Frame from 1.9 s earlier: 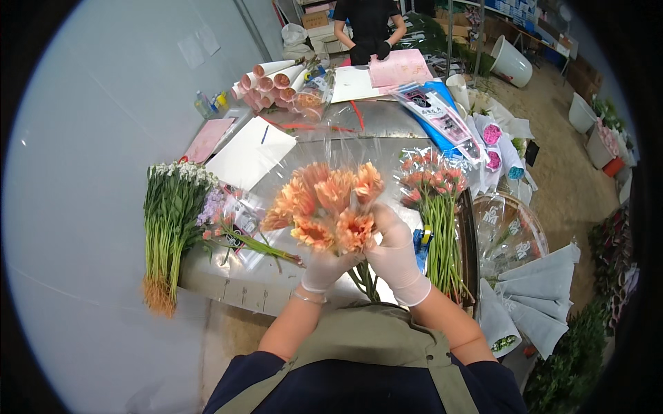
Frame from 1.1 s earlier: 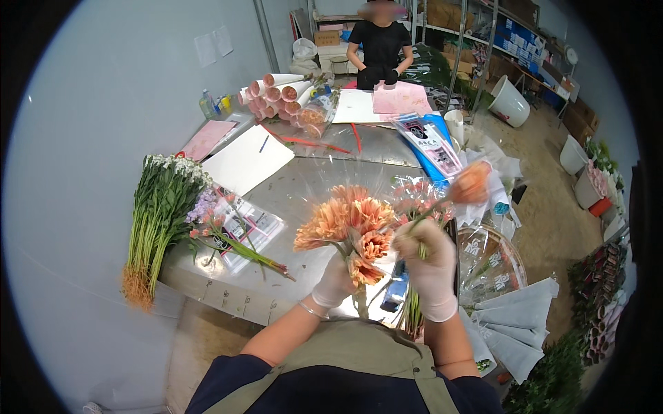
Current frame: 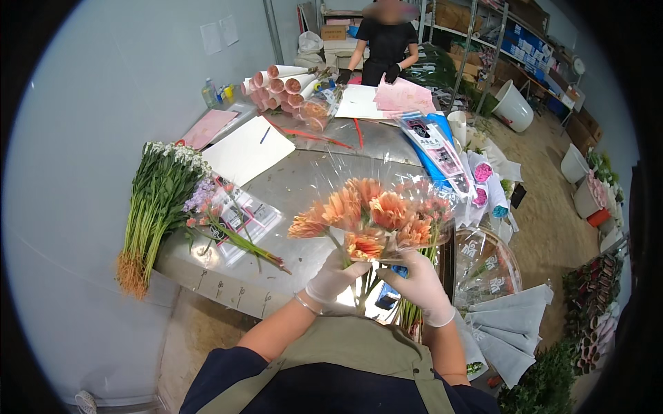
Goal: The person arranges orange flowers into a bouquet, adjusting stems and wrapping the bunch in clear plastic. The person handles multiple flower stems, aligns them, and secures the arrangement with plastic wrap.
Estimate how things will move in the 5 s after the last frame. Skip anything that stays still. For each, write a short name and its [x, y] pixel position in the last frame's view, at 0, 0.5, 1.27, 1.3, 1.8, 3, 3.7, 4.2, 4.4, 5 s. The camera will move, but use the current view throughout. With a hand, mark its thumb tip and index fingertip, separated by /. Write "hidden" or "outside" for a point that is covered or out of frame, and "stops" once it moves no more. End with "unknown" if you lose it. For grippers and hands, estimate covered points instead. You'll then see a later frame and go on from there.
large bunch of orange gerberas: [363, 233] [362, 228] [363, 232] [363, 232] [366, 233] [359, 225] [197, 243] [127, 271] [122, 266] [134, 231]
small bunch of orange gerberas: [238, 238] [238, 238] [238, 238] [238, 238] [238, 238] [238, 238] [238, 238] [238, 238] [228, 231] [255, 191]
left hand: [368, 265]/[374, 246] [359, 244]/[363, 231] [358, 247]/[358, 230] [358, 247]/[359, 230] [360, 247]/[358, 229] [364, 271]/[362, 229] [203, 234]/[210, 226] [120, 261]/[123, 252] [116, 257]/[119, 249] [132, 222]/[136, 214]
right hand: [383, 274]/[387, 255] [388, 259]/[387, 252] [392, 267]/[388, 253] [392, 266]/[389, 255] [381, 272]/[382, 265] [360, 277]/[370, 241] [326, 284]/[319, 270] [272, 248]/[273, 239] [267, 256]/[270, 242] [291, 229]/[294, 223]

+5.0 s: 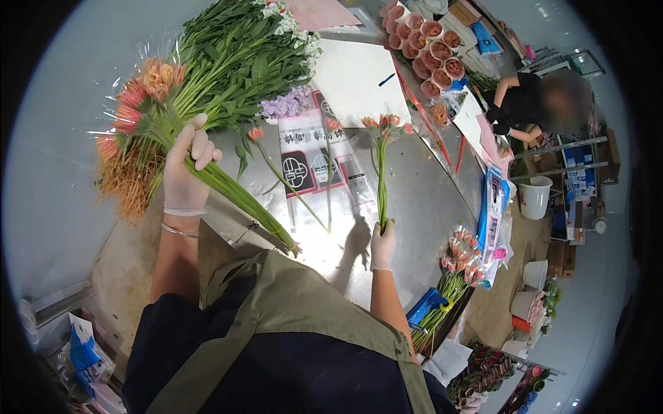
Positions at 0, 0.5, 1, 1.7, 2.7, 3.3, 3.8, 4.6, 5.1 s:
large bunch of orange gerberas: [186, 150] [190, 142] [252, 149] [302, 161] [316, 183] [336, 192] [360, 177] [372, 176] [377, 183]
small bunch of orange gerberas: [383, 171] [355, 256] stops
pair of orange gerberas: [309, 181] [309, 184] [321, 199] [440, 217] [431, 271] [407, 252] [435, 285] [433, 271] [432, 292]
left hand: [188, 128]/[204, 116] [200, 128]/[215, 116] [274, 159]/[260, 122] [326, 187]/[324, 169] [335, 223]/[342, 197] [352, 234]/[361, 215] [364, 216]/[364, 180] [365, 210]/[371, 184] [370, 223]/[371, 169]
right hand: [379, 224]/[384, 218] [324, 230]/[334, 225] [327, 248]/[329, 248] [341, 241]/[345, 235] [353, 253]/[360, 249] [332, 261]/[335, 258] [349, 259]/[355, 257] [338, 259]/[343, 255] [352, 271]/[357, 268]

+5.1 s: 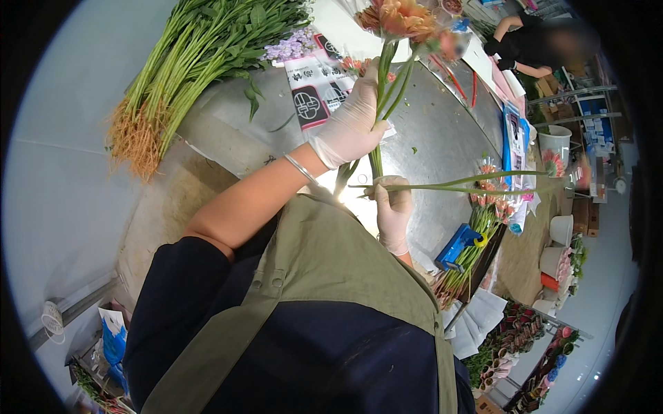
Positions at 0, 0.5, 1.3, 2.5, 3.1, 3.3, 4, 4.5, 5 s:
large bunch of orange gerberas: [385, 78] [388, 64] [402, 69] [405, 77] [431, 103] [433, 110] [429, 110] [429, 102] [436, 100]
pair of orange gerberas: [466, 183] [477, 201] [469, 175] [429, 124] [443, 149] [447, 153] [463, 165] [468, 210] [449, 190]
left hand: [387, 122]/[376, 64] [395, 97]/[383, 61] [407, 95]/[398, 87] [420, 100]/[421, 84] [434, 131]/[436, 126] [434, 136]/[440, 130] [434, 140]/[441, 129] [432, 128]/[434, 122] [435, 120]/[428, 115]
right hand: [377, 186]/[381, 183] [367, 174]/[372, 173] [362, 173]/[367, 170] [367, 188]/[371, 183] [372, 187]/[375, 183] [373, 189]/[375, 185] [386, 187]/[392, 181] [391, 192]/[396, 194] [369, 190]/[374, 187]

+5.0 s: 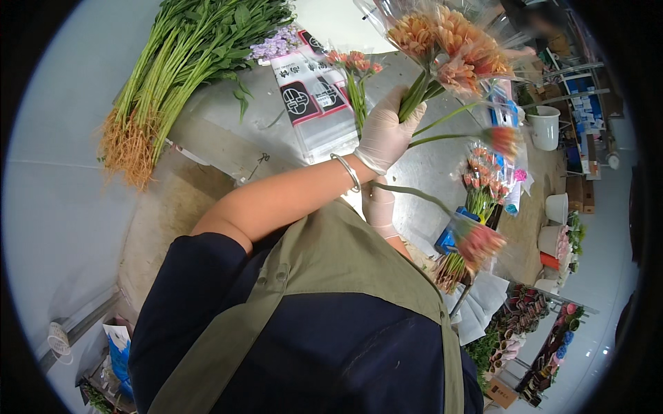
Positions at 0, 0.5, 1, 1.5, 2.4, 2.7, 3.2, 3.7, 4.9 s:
large bunch of orange gerberas: [425, 85] [418, 81] [423, 84] [438, 99] [341, 75] [363, 85] [385, 85] [350, 153] [399, 106]
pair of orange gerberas: [443, 174] [442, 212] [441, 178] [425, 139] hidden hidden hidden hidden hidden
left hand: [425, 104]/[418, 100] [420, 100]/[414, 93] [409, 119]/[411, 102] [424, 128]/[425, 107] [372, 100]/[378, 91] [377, 105]/[381, 92] [400, 129]/[400, 127] [358, 152]/[370, 134] [399, 114]/[397, 107]
right hand: [364, 180]/[369, 177] [374, 185]/[377, 186] [364, 184]/[370, 179] [359, 178]/[361, 173] [359, 147]/[360, 139] [361, 167]/[359, 156] [372, 150]/[375, 132] [357, 195]/[357, 171] [395, 143]/[395, 130]

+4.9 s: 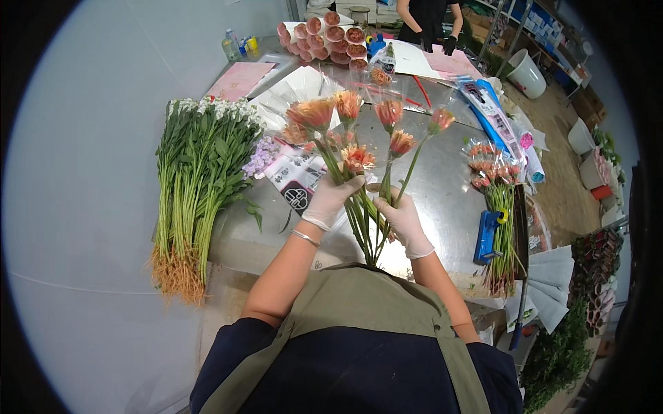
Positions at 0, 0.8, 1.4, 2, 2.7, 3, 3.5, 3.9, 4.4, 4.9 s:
large bunch of orange gerberas: [360, 171] [365, 171] [364, 170] [378, 165] [415, 110] [419, 103] [419, 123] stops
left hand: [362, 178]/[359, 172] [371, 189]/[365, 171] [369, 191]/[363, 184] [377, 200]/[374, 173] [374, 158]/[364, 147] [337, 196]/[332, 190] [349, 191]/[340, 176] [438, 200]/[435, 180] [470, 218]/[459, 199] [486, 213]/[473, 197]
right hand: [374, 202]/[371, 190] [367, 206]/[367, 195] [367, 207]/[367, 186] [370, 204]/[370, 186] [411, 178]/[414, 177] [422, 149]/[426, 150] [431, 191]/[443, 176] [535, 271]/[546, 264] [535, 248]/[536, 249] [538, 242]/[535, 245]

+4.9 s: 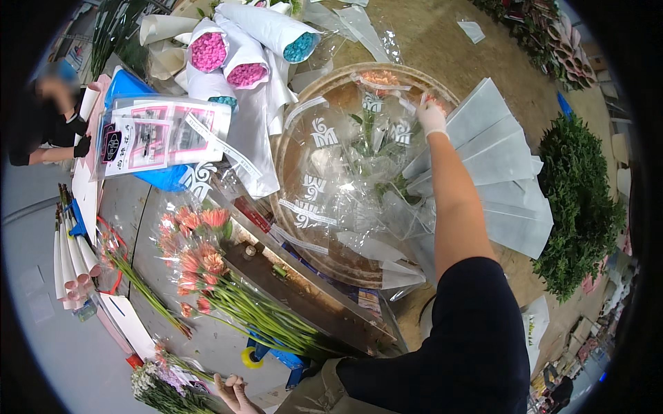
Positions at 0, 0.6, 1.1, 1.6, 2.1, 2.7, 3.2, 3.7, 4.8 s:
orange flowers in clear plastic sleeve: [402, 143] [369, 185] [383, 157] [389, 143] [401, 152] [523, 389] hidden outside [181, 368]
left hand: [235, 383]/[217, 374] [237, 400]/[219, 389] [252, 408]/[239, 399] [255, 400]/[243, 390] [243, 386]/[231, 376] [270, 400]/[233, 378] outside outside outside
right hand: [423, 105]/[424, 108] [395, 223]/[398, 218] [410, 151]/[422, 119] [396, 106]/[416, 110] [416, 129]/[417, 133] unknown

